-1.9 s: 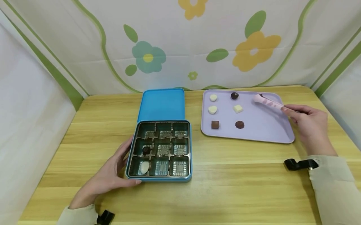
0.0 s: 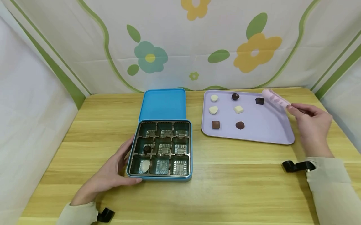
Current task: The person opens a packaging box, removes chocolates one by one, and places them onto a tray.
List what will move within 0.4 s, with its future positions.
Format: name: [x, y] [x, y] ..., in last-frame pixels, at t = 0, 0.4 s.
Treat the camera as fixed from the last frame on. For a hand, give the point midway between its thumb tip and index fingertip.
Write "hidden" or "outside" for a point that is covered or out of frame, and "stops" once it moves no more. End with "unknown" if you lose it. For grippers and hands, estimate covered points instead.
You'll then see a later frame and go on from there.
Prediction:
pink-tipped tongs: [285, 104] [262, 101]
right hand: [292, 104] [268, 101]

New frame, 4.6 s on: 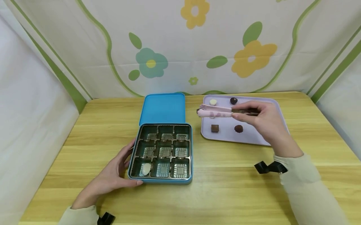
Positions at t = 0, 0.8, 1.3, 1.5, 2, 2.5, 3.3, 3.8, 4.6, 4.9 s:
pink-tipped tongs: [228, 112] [292, 118] [286, 121] [286, 121] [286, 120] [269, 117] [176, 154] [161, 156] [148, 163] [154, 159]
dark round chocolate: [199, 111] [260, 114] [257, 118] stops
right hand: [234, 112] [298, 118] [292, 122] [292, 121] [293, 121] [275, 119] [179, 155] [160, 158] [152, 163] [153, 161]

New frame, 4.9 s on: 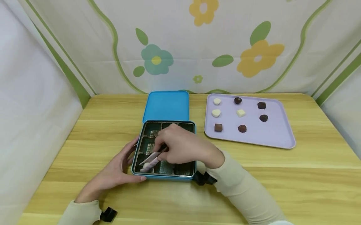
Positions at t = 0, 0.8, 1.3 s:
pink-tipped tongs: [157, 156] [165, 149] [175, 138]
white oval chocolate: [148, 166] [147, 159] [153, 146]
right hand: [157, 158] [167, 149] [180, 138]

